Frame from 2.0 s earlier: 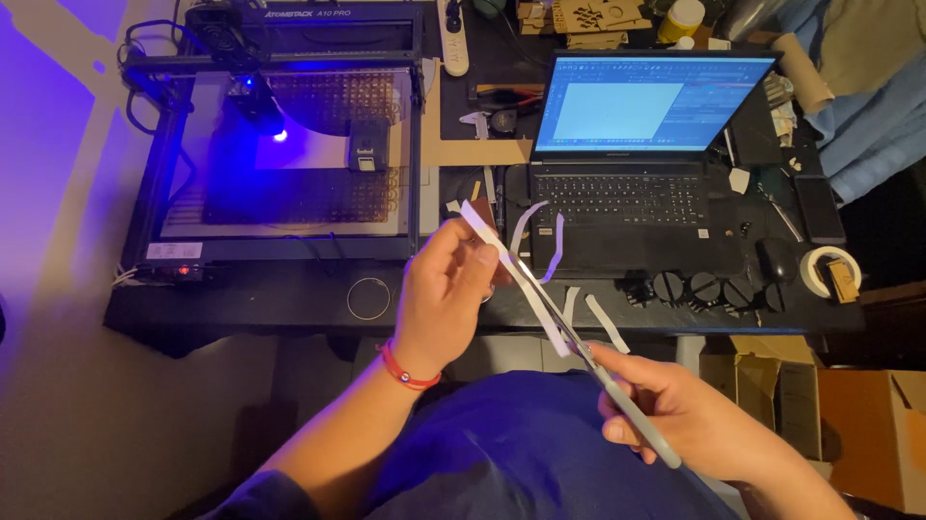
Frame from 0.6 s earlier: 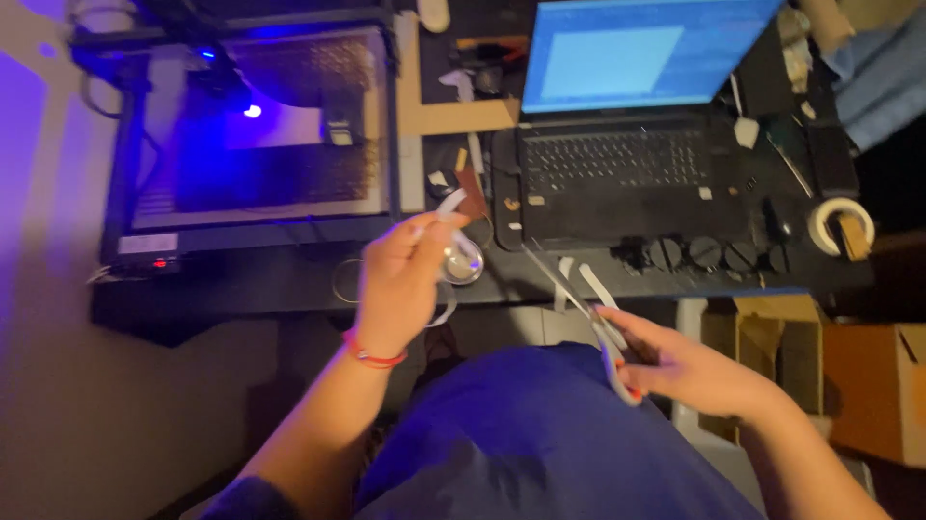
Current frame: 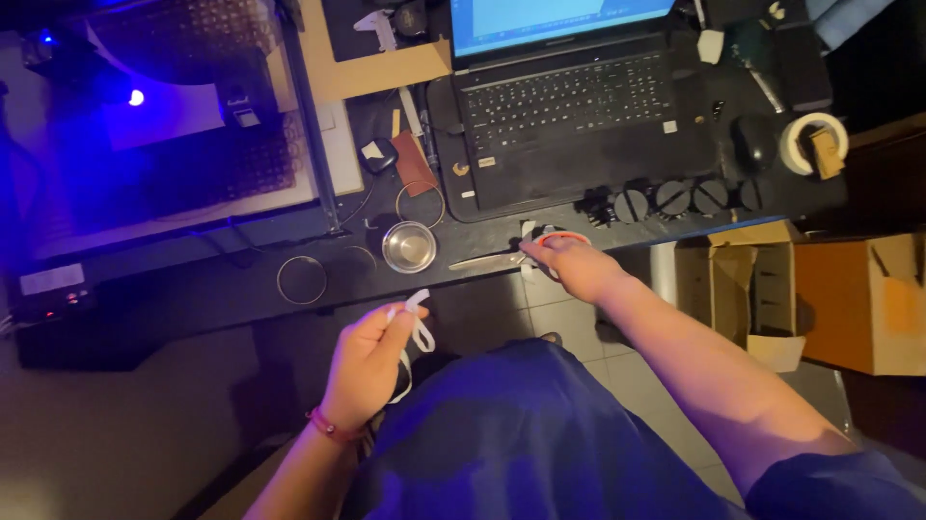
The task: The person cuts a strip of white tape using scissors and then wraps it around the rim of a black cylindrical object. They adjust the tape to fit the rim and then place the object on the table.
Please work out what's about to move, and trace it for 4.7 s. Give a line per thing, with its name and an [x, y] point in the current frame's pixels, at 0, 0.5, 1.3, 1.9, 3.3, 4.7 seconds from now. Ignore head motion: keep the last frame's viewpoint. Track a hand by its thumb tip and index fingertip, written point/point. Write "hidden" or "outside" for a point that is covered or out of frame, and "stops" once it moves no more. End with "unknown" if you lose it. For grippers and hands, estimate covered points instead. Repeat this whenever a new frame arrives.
black cup with steel rim: [409, 247] [409, 247] [409, 247] [409, 247] [515, 393] [522, 390]
strip of white tape: [420, 326] [426, 317] [505, 270] [578, 321] [536, 359] [551, 358]
strip of white tape: [405, 376] [406, 364] [414, 324] [385, 273] [396, 296] [396, 296]
left hand: [406, 316]/[422, 311] [416, 308]/[432, 309] [406, 309]/[407, 278] [396, 291]/[378, 254] [519, 377]/[531, 277] [530, 357]/[546, 297]
right hand: [564, 270]/[530, 248] [537, 256]/[517, 236] [500, 257]/[500, 251] [606, 286]/[601, 275] [567, 374]/[528, 264] [584, 373]/[560, 244]

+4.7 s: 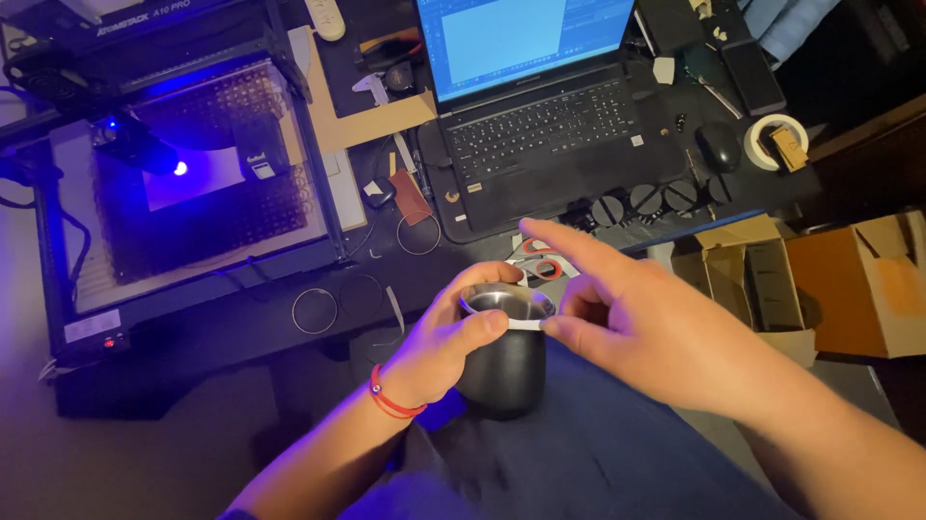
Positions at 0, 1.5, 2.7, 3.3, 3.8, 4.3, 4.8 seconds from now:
black cup with steel rim: [502, 354] [515, 390] [518, 379] [517, 386] [518, 396] [503, 413] [508, 418]
strip of white tape: [525, 325] [539, 358] [537, 370] [537, 357] [532, 367] [516, 375] [519, 377]
left hand: [504, 321]/[521, 280] [493, 337]/[542, 278] [506, 338]/[528, 252] [505, 341]/[544, 266] [495, 345]/[552, 270] [462, 332]/[582, 284] [466, 338]/[575, 283]
right hand: [553, 331]/[521, 226] [570, 355]/[541, 265] [566, 373]/[567, 382] [578, 364]/[553, 296] [567, 363]/[551, 352] [567, 364]/[538, 372] [572, 381]/[553, 371]

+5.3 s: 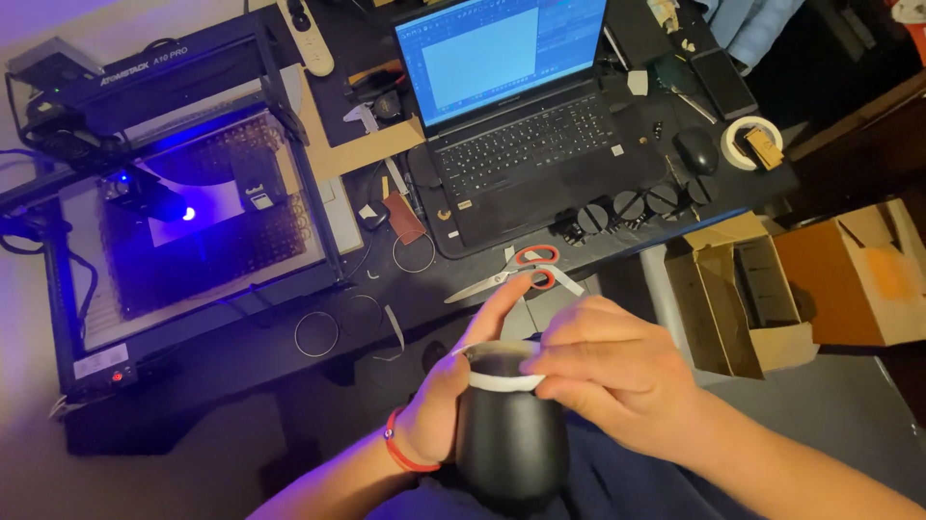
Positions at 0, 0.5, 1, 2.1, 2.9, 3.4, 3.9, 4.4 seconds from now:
black cup with steel rim: [509, 428] [503, 445] [536, 423] [470, 344] [369, 432] [331, 437] [342, 419] [403, 404]
strip of white tape: [505, 384] [517, 384] [530, 384] [459, 318] [356, 429] [319, 397] [338, 375] [383, 367]
strip of white tape: [395, 326] [395, 326] [395, 326] [395, 326] [395, 326] [402, 333] [435, 312] [416, 388]
left hand: [465, 358]/[530, 285] [531, 404]/[527, 380] [486, 402]/[548, 366] [431, 347]/[446, 276] [365, 428]/[369, 378] [288, 427]/[334, 389] [303, 409]/[334, 363] [384, 377]/[400, 339]
right hand: [543, 390]/[526, 373] [545, 389]/[547, 405] [561, 342]/[576, 367] [476, 338]/[471, 333] [410, 373]/[377, 363] [398, 321]/[402, 319] [430, 291]/[417, 259] [436, 394]/[392, 297]

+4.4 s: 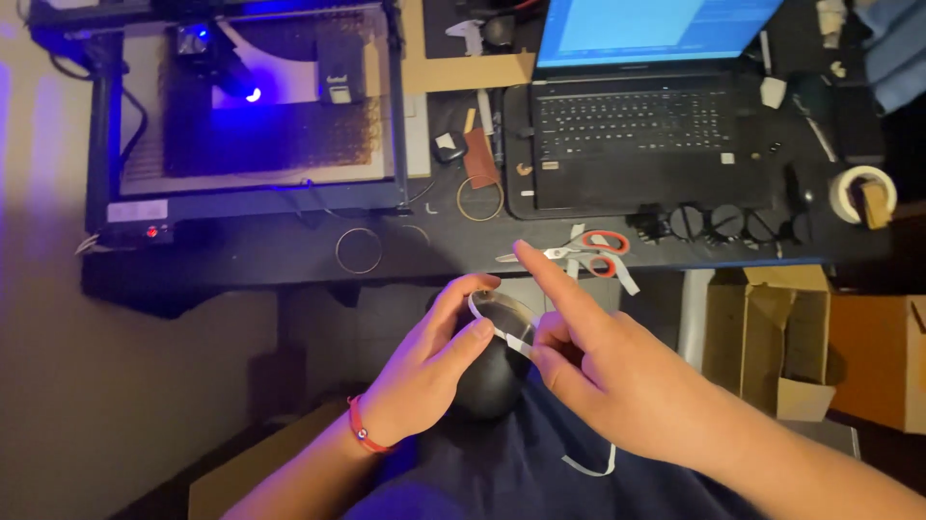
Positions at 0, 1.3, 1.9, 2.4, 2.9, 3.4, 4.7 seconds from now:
black cup with steel rim: [492, 357] [514, 369] [522, 368] [531, 379] [535, 391] [539, 404] [563, 425]
strip of white tape: [479, 313] [500, 324] [514, 306] [533, 311] [543, 321] hidden hidden
strip of white tape: [521, 347] [543, 356] [556, 355] [550, 358] [546, 362] [544, 373] [569, 396]
left hand: [485, 325]/[499, 289] [532, 344]/[525, 302] [526, 342]/[536, 299] [527, 351]/[547, 307] [513, 344]/[562, 324] [511, 337]/[577, 334] [511, 344]/[613, 328]
right hand: [542, 360]/[518, 245] [562, 373]/[563, 256] [592, 371]/[600, 254] [585, 363]/[599, 248] [586, 367]/[603, 247] [601, 375]/[623, 264] [634, 400]/[634, 314]

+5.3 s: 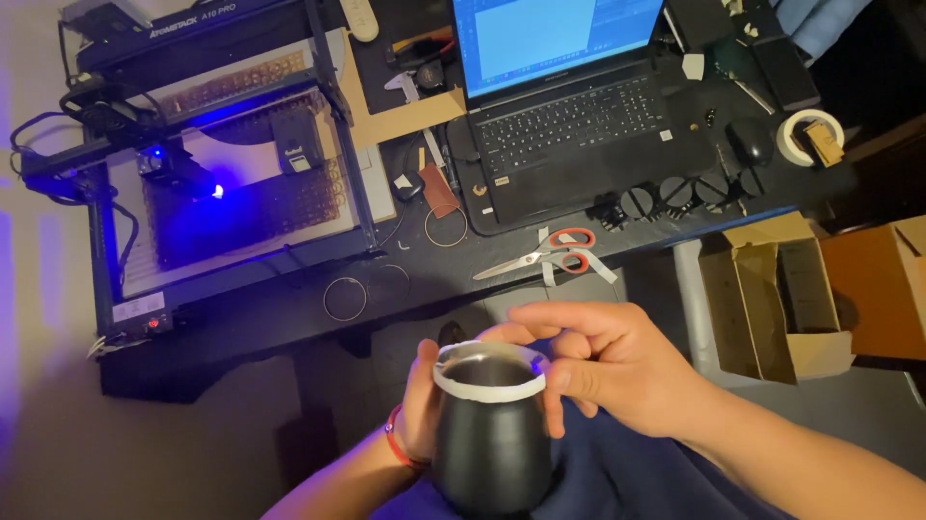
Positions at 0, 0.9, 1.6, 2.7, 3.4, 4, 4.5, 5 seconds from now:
black cup with steel rim: [492, 426] [503, 420] [529, 438] [590, 397] [524, 310] [580, 318] [455, 254] [421, 258]
strip of white tape: [492, 393] [503, 395] [542, 402] [543, 411] [490, 329] [540, 317] [430, 261] [406, 269]
thin metal ring: [446, 227] [446, 227] [446, 227] [446, 227] [446, 227] [443, 221] [424, 258] [415, 260]
left hand: [429, 344]/[549, 333] [438, 336]/[548, 290] [521, 415]/[546, 388] [469, 471]/[539, 381] [506, 352]/[494, 284] [461, 244]/[430, 202] [437, 291]/[406, 247] [410, 387]/[407, 371]
right hand: [551, 375]/[517, 311] [554, 399]/[537, 369] [588, 382]/[565, 406] [601, 339]/[597, 370] [576, 280]/[535, 282] [590, 331]/[593, 294] [466, 285]/[449, 232] [435, 280]/[411, 243]

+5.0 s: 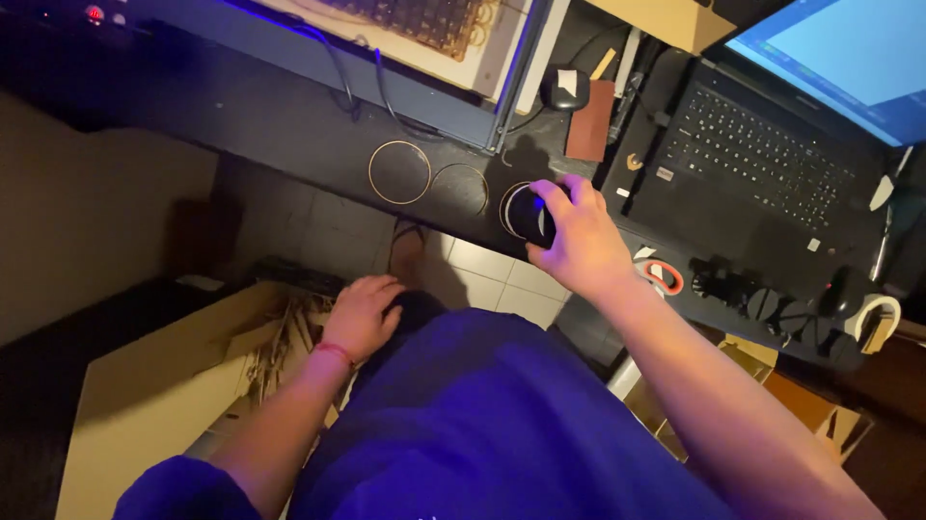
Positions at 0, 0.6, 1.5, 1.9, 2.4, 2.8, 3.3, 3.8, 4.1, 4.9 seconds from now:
black cup with steel rim: [535, 214] [531, 211] [556, 209] [631, 315] outside outside outside outside outside outside
strip of white tape: [508, 211] [505, 210] [521, 203] [616, 319] outside outside outside outside outside outside
thin metal ring: [527, 211] [527, 208] [543, 204] [617, 287] outside outside outside outside outside outside
left hand: [402, 307]/[404, 285] [381, 304]/[378, 286] [405, 292]/[410, 268] [587, 372]/[601, 309] outside outside outside outside outside outside
right hand: [532, 251]/[537, 188] [526, 246]/[530, 185] [544, 237]/[581, 182] [680, 342]/[640, 300] outside outside outside outside outside outside

